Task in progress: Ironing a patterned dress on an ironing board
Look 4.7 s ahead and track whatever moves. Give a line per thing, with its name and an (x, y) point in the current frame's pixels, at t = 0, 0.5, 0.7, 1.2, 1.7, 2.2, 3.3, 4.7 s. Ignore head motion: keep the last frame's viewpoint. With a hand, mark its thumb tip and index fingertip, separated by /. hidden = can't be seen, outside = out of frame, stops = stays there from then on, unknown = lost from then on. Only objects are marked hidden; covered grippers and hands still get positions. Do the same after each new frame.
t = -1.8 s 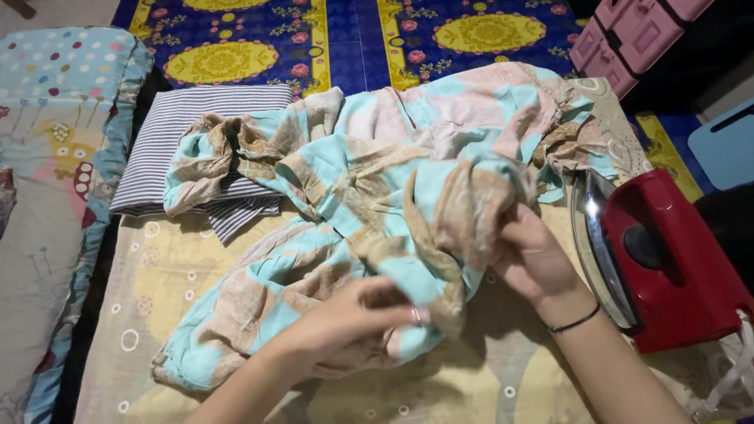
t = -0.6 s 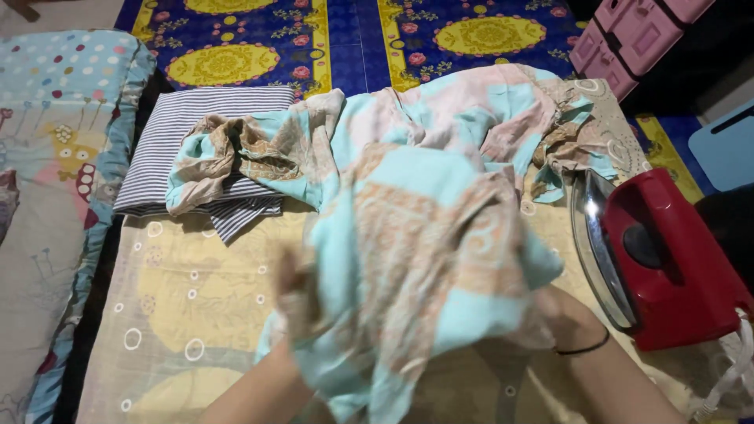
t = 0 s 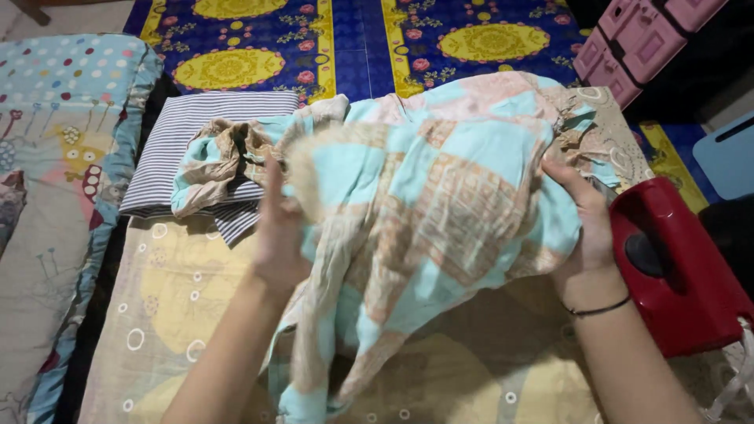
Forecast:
turquoise and tan checkered dress: (412, 212) (371, 201) (378, 202) (380, 202) (386, 202) (398, 204) (370, 215) (418, 257)
left hand: (294, 176)/(326, 160) (244, 163)/(340, 166) (299, 188)/(338, 200) (280, 176)/(325, 199) (307, 200)/(344, 194) (283, 159)/(317, 172) (152, 177)/(216, 139) (292, 264)/(298, 274)
right hand: (542, 153)/(509, 149) (596, 142)/(581, 131) (521, 174)/(503, 175) (523, 165)/(513, 170) (455, 192)/(450, 198) (564, 144)/(544, 139) (509, 224)/(480, 207) (549, 258)/(585, 230)

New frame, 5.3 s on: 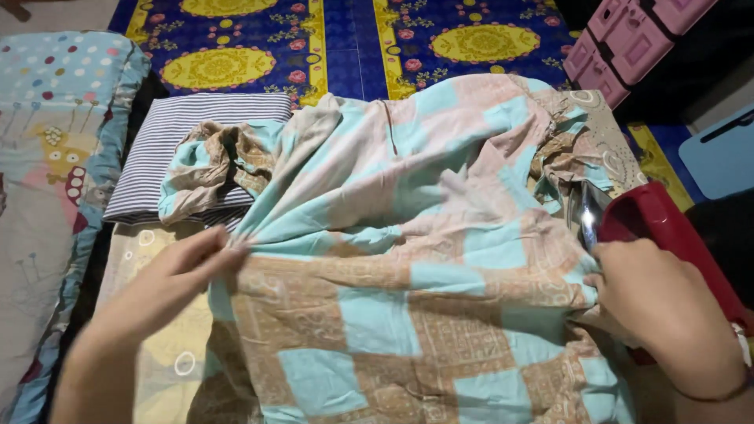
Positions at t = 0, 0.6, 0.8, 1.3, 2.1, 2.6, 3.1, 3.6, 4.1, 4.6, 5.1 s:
turquoise and tan checkered dress: (406, 253) (415, 251) (409, 245) (406, 252) (403, 249) (402, 253) (390, 255) (396, 256) (398, 259) (394, 256) (397, 252)
left hand: (247, 249)/(238, 285) (290, 218)/(280, 173) (211, 190)/(198, 156) (258, 172)/(231, 130) (211, 142)/(166, 114) (281, 301)/(294, 292) (181, 372)/(209, 382) (250, 337)/(219, 347) (207, 327)/(194, 319) (235, 363)/(192, 286) (395, 167)/(376, 140)
right hand: (592, 278)/(608, 285) (552, 155)/(556, 160) (610, 116)/(624, 114) (524, 123)/(580, 131) (511, 166)/(543, 175) (559, 275)/(575, 278) (567, 266)/(569, 277) (549, 331)/(573, 345) unknown

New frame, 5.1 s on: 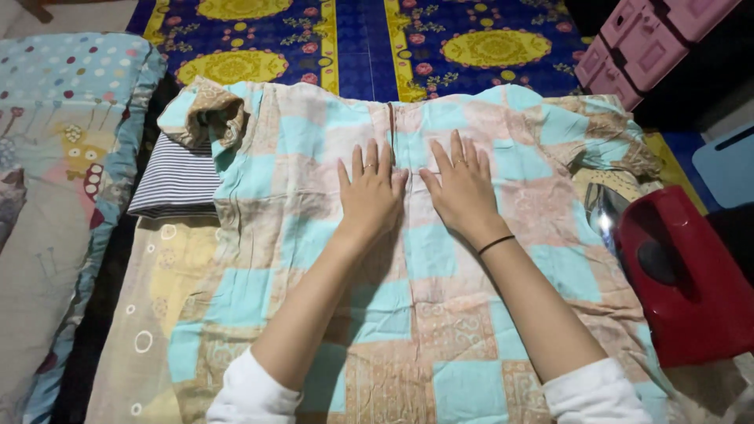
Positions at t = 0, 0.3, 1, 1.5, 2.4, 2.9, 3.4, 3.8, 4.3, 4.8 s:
red clothes iron: (674, 273) (674, 273) (674, 273) (674, 273) (672, 272) (708, 273) (663, 190) (487, 186) (494, 175) (468, 159)
left hand: (406, 174)/(388, 146) (388, 170)/(364, 144) (382, 163)/(356, 138) (348, 156)/(322, 126) (424, 194)/(407, 158) (419, 190)/(401, 153) (392, 171)/(369, 143) (382, 173)/(360, 148) (375, 166)/(353, 143) (367, 163)/(342, 141)
right hand: (421, 171)/(434, 145) (456, 164)/(472, 138) (440, 153)/(448, 126) (493, 133)/(508, 119) (644, 244)/(712, 242) (698, 249)/(732, 232) (638, 170)/(668, 136) (476, 166)/(508, 156) (493, 154)/(517, 131) (471, 127)/(507, 119)

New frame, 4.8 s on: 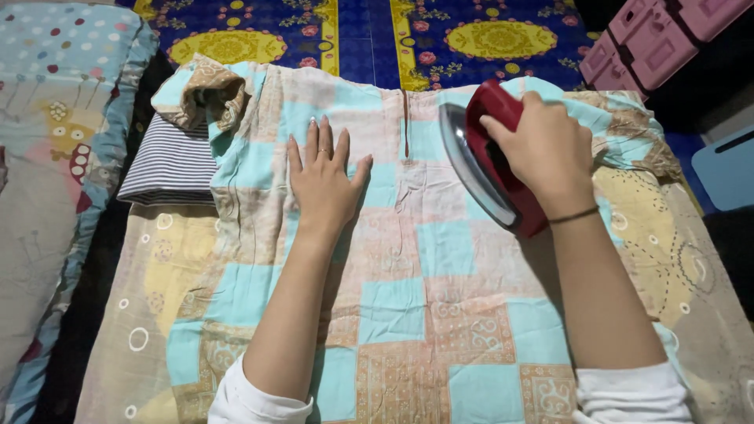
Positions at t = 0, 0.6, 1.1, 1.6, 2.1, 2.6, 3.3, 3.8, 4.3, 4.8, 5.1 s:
red clothes iron: (495, 161) (502, 149) (501, 149) (495, 152) (499, 153) (501, 150) (511, 170) (516, 177) (507, 205) (512, 184) (509, 194)
right hand: (483, 123)/(520, 116) (490, 111)/(528, 108) (491, 113)/(521, 112) (485, 118)/(506, 109) (487, 116)/(520, 118) (492, 104)/(532, 104) (506, 134)/(546, 129) (513, 141)/(541, 133) (495, 183)/(516, 173) (503, 154)/(536, 140) (495, 163)/(525, 156)

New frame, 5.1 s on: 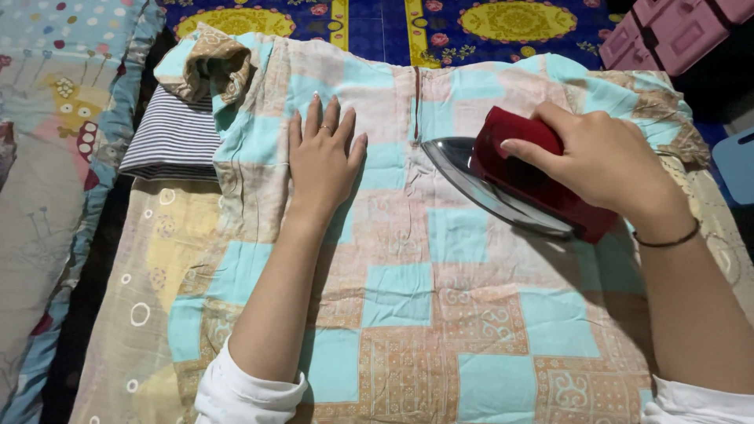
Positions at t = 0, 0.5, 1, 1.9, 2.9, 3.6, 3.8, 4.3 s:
red clothes iron: (521, 179) (520, 173) (535, 147) (542, 140) (529, 185) (573, 211) (542, 213) (584, 204)
left hand: (364, 137)/(353, 112) (404, 151)/(392, 116) (419, 165)/(403, 123) (420, 165)/(405, 125) (418, 164)/(403, 124) (418, 164)/(403, 124) (416, 163)/(403, 125) (413, 160)/(403, 125)
right hand: (508, 145)/(539, 139) (508, 138)/(539, 134) (523, 93)/(564, 103) (532, 86)/(571, 99) (517, 139)/(554, 123) (563, 172)/(594, 147) (536, 177)/(576, 177) (576, 163)/(613, 161)

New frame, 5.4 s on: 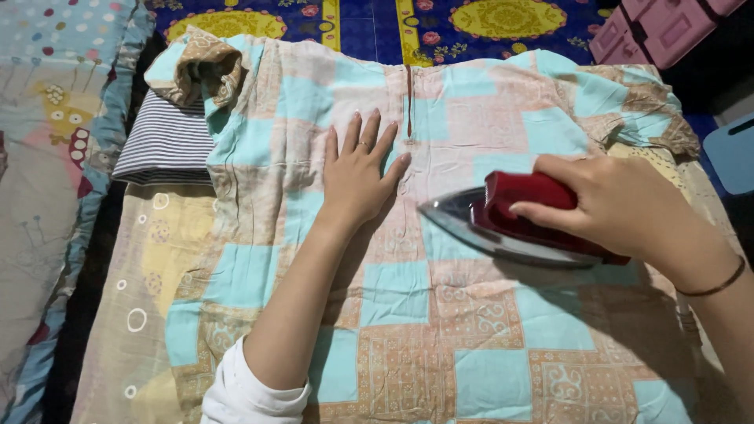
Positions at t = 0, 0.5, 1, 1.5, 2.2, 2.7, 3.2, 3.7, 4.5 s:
red clothes iron: (521, 221) (511, 222) (517, 224) (507, 268) (471, 272) (508, 237) (480, 274) (507, 224) (524, 248)
left hand: (407, 157)/(397, 122) (415, 168)/(399, 124) stops
right hand: (520, 213)/(547, 186) (504, 219)/(530, 198) (504, 218)/(534, 195) (519, 283)/(522, 244) (474, 290)/(487, 254) (498, 233)/(537, 209) (484, 291)/(491, 247) (491, 211)/(532, 199) (520, 250)/(547, 216)

